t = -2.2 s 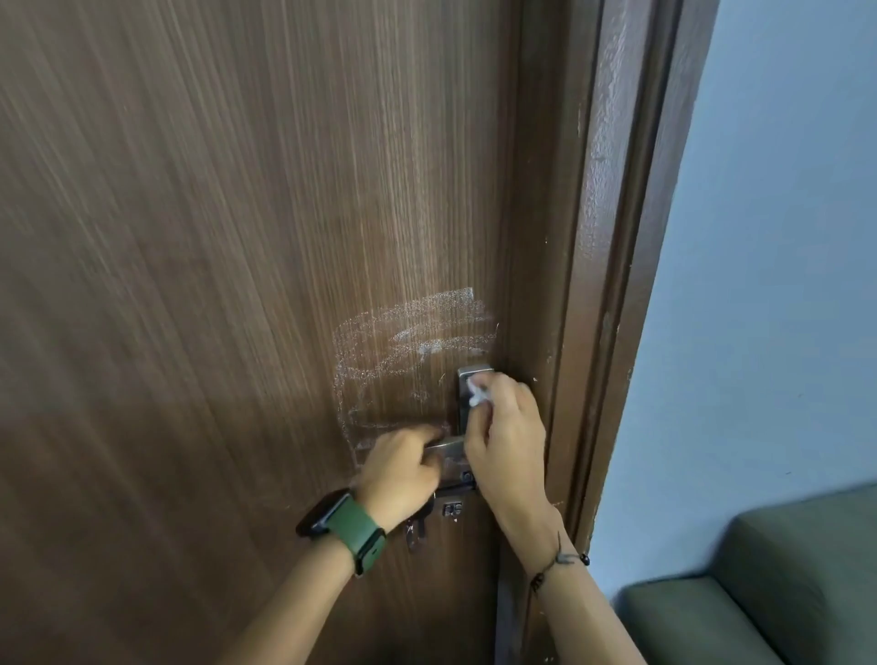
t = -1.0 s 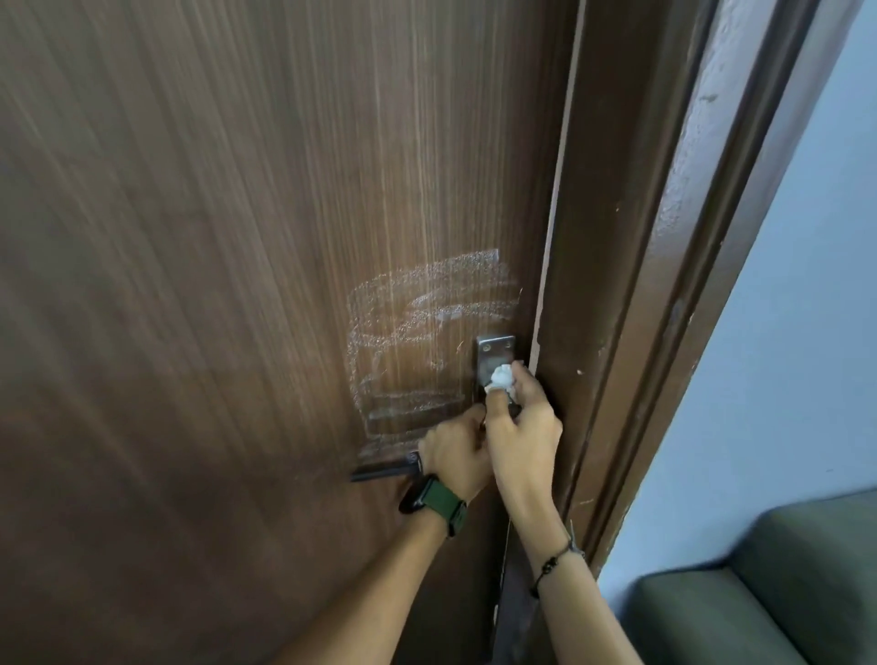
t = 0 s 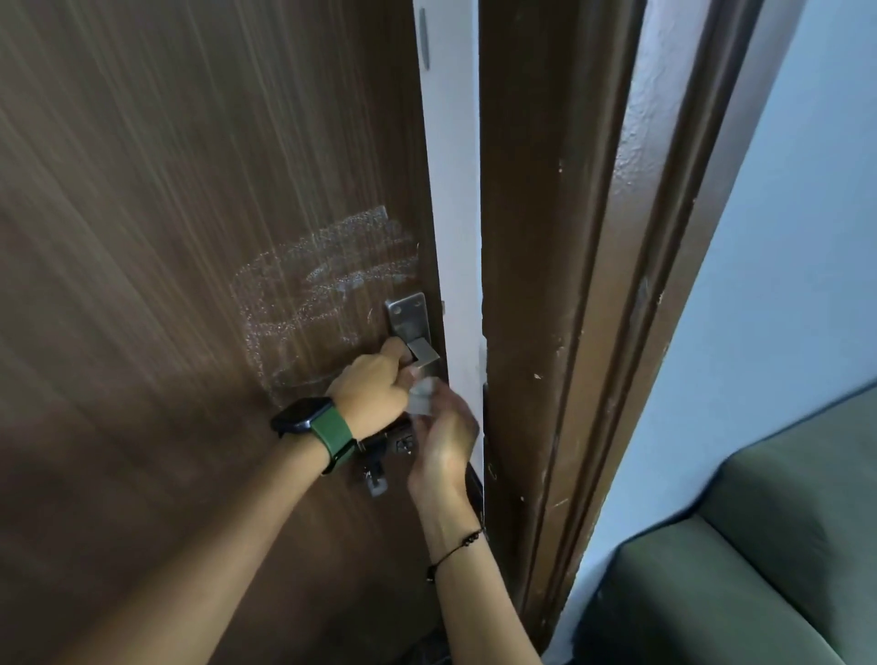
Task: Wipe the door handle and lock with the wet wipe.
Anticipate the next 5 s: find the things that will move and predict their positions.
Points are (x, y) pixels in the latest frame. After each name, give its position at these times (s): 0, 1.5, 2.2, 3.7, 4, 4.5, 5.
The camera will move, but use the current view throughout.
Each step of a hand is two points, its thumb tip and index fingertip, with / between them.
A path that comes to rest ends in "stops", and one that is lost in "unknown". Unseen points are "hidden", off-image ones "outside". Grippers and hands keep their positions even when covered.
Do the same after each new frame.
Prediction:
white wet wipe: (422, 396) hidden hidden hidden hidden (474, 457) (381, 464)
brown wooden door: (212, 308) (156, 253) (146, 253) (116, 310) (130, 345) (107, 386) outside
left hand: (413, 366)/(407, 360) (408, 356)/(400, 359) (415, 365)/(405, 368) (429, 407)/(424, 420) (439, 436)/(442, 438) (450, 457)/(448, 465) (329, 523)/(366, 480)
right hand: (429, 398)/(425, 386) (439, 284)/(428, 286) (442, 296)/(429, 304) unknown

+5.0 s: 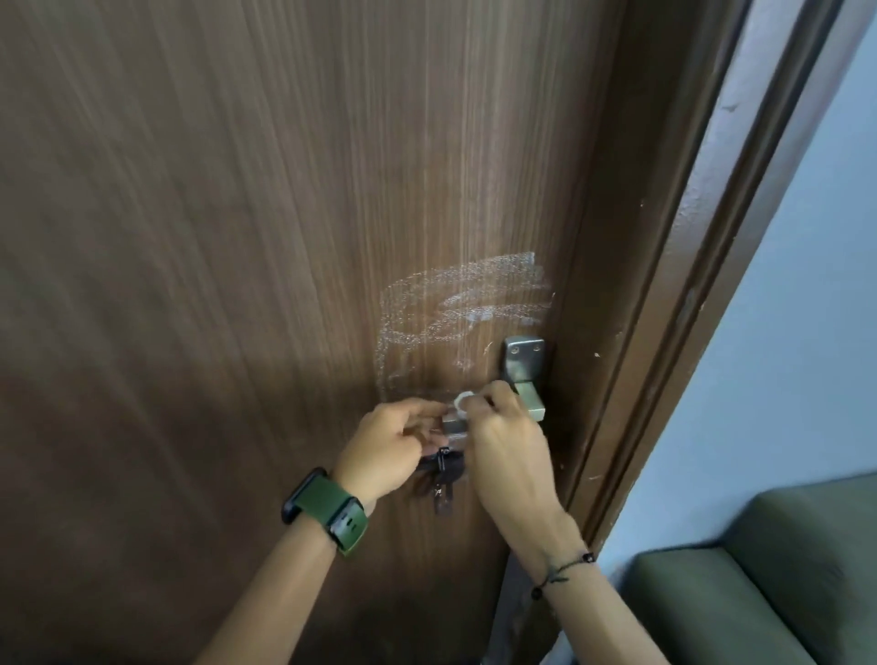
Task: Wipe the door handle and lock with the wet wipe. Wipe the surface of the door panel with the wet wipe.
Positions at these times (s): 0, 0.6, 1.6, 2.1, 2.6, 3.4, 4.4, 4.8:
white wet wipe: (462, 403) (547, 356) (531, 325) (543, 267) (517, 259) (482, 299) (436, 264) (415, 307)
left hand: (419, 435)/(449, 412) (403, 417)/(427, 375) (440, 384)/(470, 349) (439, 376)/(466, 342) (410, 382)/(435, 345) (382, 403)/(407, 367) (351, 410)/(380, 388) (323, 401)/(351, 370)
right hand: (480, 435)/(464, 407) (567, 370)/(563, 336) (483, 369)/(524, 323) (490, 314)/(539, 264) (462, 315)/(502, 264) (431, 356)/(467, 308) (396, 312)/(428, 264) (377, 362)/(405, 306)

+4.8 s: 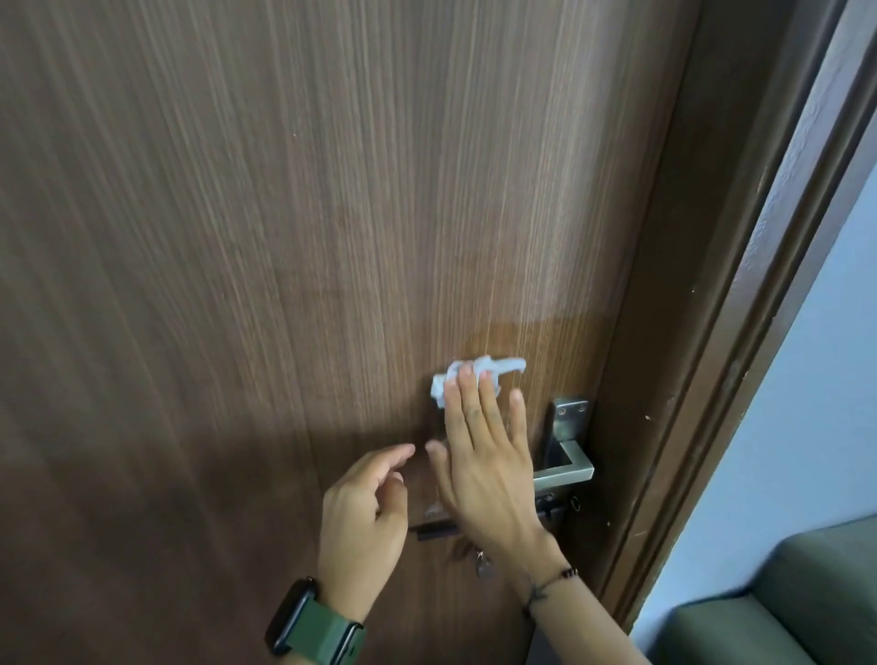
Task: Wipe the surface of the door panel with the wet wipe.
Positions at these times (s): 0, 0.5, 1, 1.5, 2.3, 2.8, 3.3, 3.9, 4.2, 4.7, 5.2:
white wet wipe: (473, 376) (463, 355) (465, 352) (521, 374) (489, 437) (465, 447) (485, 443) (527, 446) (487, 467) (521, 472) (489, 454)
left hand: (392, 473)/(419, 441) (381, 481)/(408, 447) (379, 488)/(407, 460) (385, 497)/(414, 468) (342, 499)/(374, 475) (355, 492)/(384, 470) (382, 491)/(414, 471) (349, 507)/(383, 490) (389, 512)/(420, 493) (425, 502)/(453, 483) (417, 502)/(443, 475)
right hand: (440, 430)/(462, 375) (422, 411)/(452, 355) (430, 408)/(456, 352) (465, 418)/(508, 378) (441, 481)/(479, 443) (434, 488)/(457, 461) (464, 475)/(495, 449) (472, 445)/(537, 433) (434, 491)/(479, 458) (478, 495)/(511, 459) (442, 497)/(471, 442)

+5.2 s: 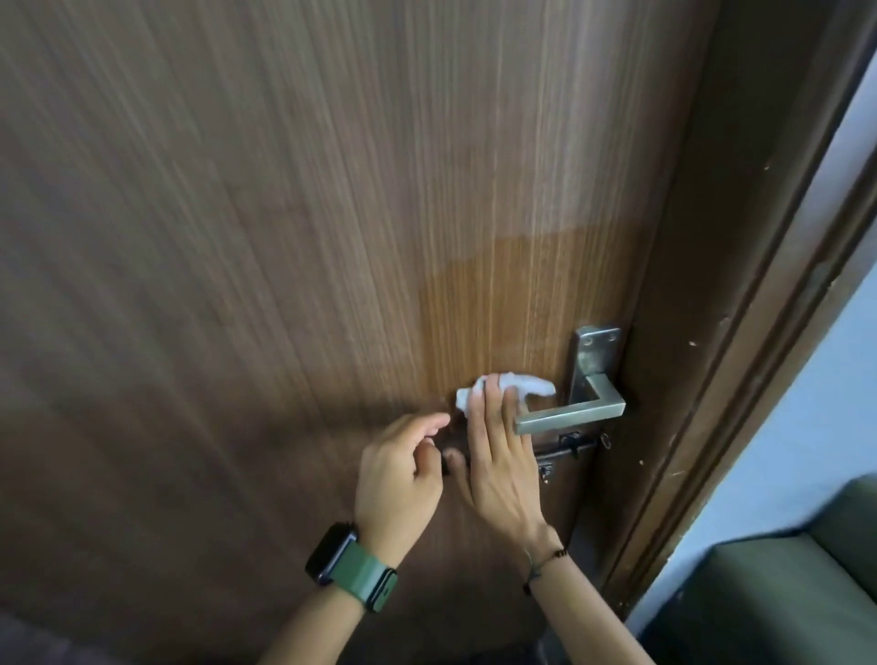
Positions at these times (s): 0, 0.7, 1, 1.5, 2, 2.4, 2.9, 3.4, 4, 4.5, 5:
white wet wipe: (504, 389) (477, 438) (475, 414) (494, 417) (529, 417) (447, 450) (497, 436) (562, 429) (554, 435) (594, 426) (589, 434)
left hand: (421, 440)/(450, 412) (398, 467)/(423, 435) (400, 483)/(423, 450) (384, 495)/(410, 460) (366, 492)/(393, 458) (371, 486)/(397, 453) (373, 484)/(403, 452) (418, 472)/(449, 445) (459, 472)/(490, 451) (482, 484)/(506, 464) (492, 479)/(513, 455)
right hand: (453, 435)/(484, 377) (447, 494)/(461, 441) (438, 476)/(458, 419) (449, 452)/(495, 417) (530, 441)/(533, 418) (446, 466)/(434, 465) (488, 454)/(483, 447) (573, 439)/(567, 426) (564, 446)/(561, 439) (569, 444)/(577, 420) (550, 443)/(595, 414)

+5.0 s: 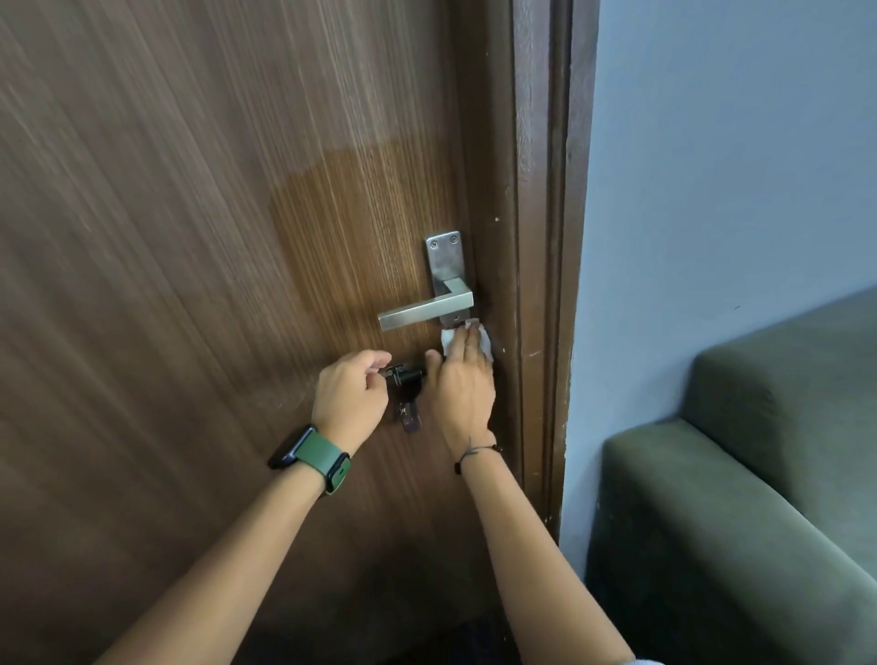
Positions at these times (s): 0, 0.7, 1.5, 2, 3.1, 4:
white wet wipe: (465, 340) (453, 342) (456, 336) (455, 343) (341, 289) (430, 346)
left hand: (368, 373)/(388, 355) (379, 362)/(396, 346) (365, 368)/(379, 351) (357, 371)/(371, 354) (294, 358)/(308, 333) (311, 362)/(327, 339)
right hand: (430, 351)/(469, 324) (430, 380)/(433, 341) (445, 371)/(444, 345) (432, 388)/(440, 359) (327, 346)/(326, 299) (400, 383)/(412, 353)

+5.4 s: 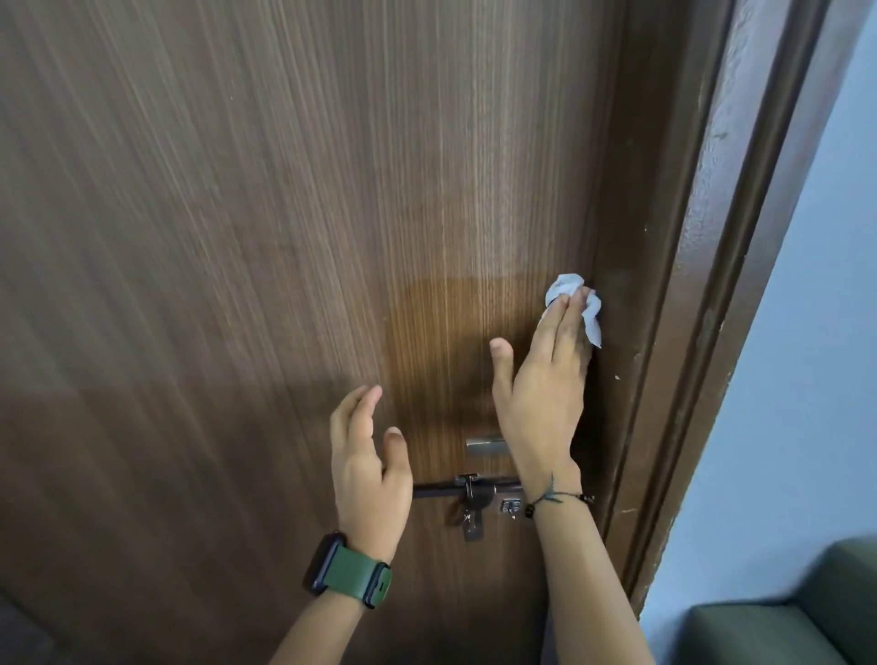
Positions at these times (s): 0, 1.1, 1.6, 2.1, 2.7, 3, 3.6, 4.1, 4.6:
white wet wipe: (575, 302) (547, 465) (462, 453) (483, 333) (421, 347) (457, 467) (531, 479) (446, 518) outside
left hand: (390, 428)/(381, 385) (399, 471)/(400, 420) (390, 477)/(390, 426) (384, 467)/(375, 420) (394, 505)/(383, 451) (386, 520)/(384, 463) (417, 526)/(417, 477) (433, 531)/(442, 515) outside
right hand: (504, 332)/(569, 295) (516, 489)/(542, 476) (415, 483)/(441, 469) (423, 384)/(471, 325) (372, 406)/(403, 353) (425, 539)/(445, 472) (520, 513)/(534, 473) (436, 547)/(451, 498) outside

